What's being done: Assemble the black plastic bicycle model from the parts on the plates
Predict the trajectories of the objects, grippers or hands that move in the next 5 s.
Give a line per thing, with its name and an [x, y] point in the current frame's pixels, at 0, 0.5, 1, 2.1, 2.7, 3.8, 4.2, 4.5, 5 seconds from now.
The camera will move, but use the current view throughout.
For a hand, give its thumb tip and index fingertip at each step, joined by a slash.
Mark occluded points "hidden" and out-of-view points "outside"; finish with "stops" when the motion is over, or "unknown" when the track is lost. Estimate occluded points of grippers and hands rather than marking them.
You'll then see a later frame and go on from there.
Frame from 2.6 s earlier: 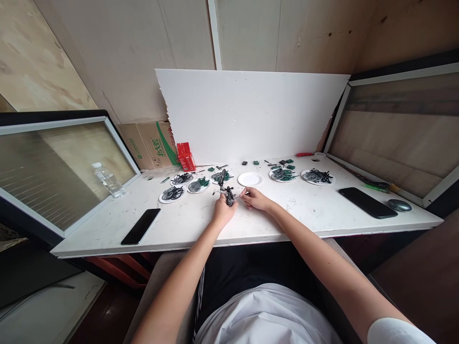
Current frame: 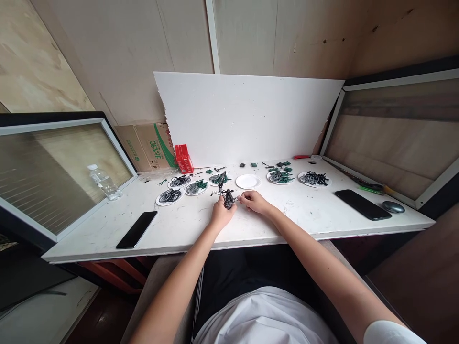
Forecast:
black plastic bicycle model: [226, 194] [226, 194] [238, 192] [240, 192] [241, 193] [235, 191] [233, 190] [236, 192] [238, 194]
small thin screwdriver: [239, 197] [243, 193] hidden [261, 183] [261, 184] hidden hidden hidden hidden
right hand: [236, 197]/[243, 205] [240, 192]/[241, 195] [245, 187]/[245, 186] [254, 179]/[257, 188] [253, 180]/[260, 189] [250, 180]/[254, 183] [237, 197]/[237, 199] [236, 199]/[237, 200] [237, 197]/[239, 197]

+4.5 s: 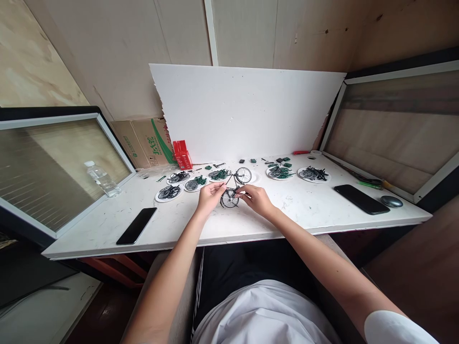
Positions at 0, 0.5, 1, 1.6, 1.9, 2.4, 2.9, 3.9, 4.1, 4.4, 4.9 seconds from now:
right hand: [236, 195]/[236, 196] [236, 192]/[238, 192] [238, 190]/[242, 192] [241, 189]/[246, 194] [241, 192]/[246, 196] [235, 197]/[238, 201] [240, 190]/[243, 191] [238, 193]/[241, 195] [241, 190]/[244, 195] [243, 190]/[247, 199] [236, 196]/[239, 204]

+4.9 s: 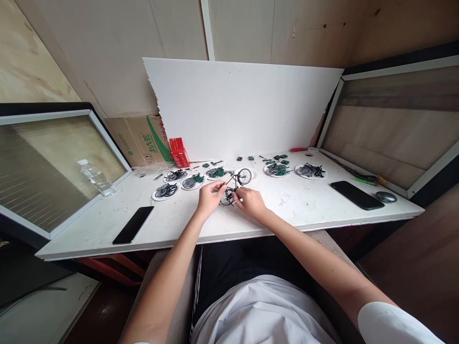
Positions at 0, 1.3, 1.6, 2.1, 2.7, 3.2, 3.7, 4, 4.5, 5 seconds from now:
black plastic bicycle model: [235, 186] [232, 185] [235, 187] [236, 188] [236, 189] [236, 188] [234, 187] [231, 184] [229, 179] [231, 180]
right hand: [234, 194]/[237, 201] [234, 192]/[240, 201] [233, 195]/[237, 199] [235, 192]/[242, 196] [237, 191]/[244, 197] [241, 189]/[243, 196] [238, 187]/[243, 198] [242, 182]/[242, 196] [234, 193]/[237, 199] [235, 194]/[242, 201]

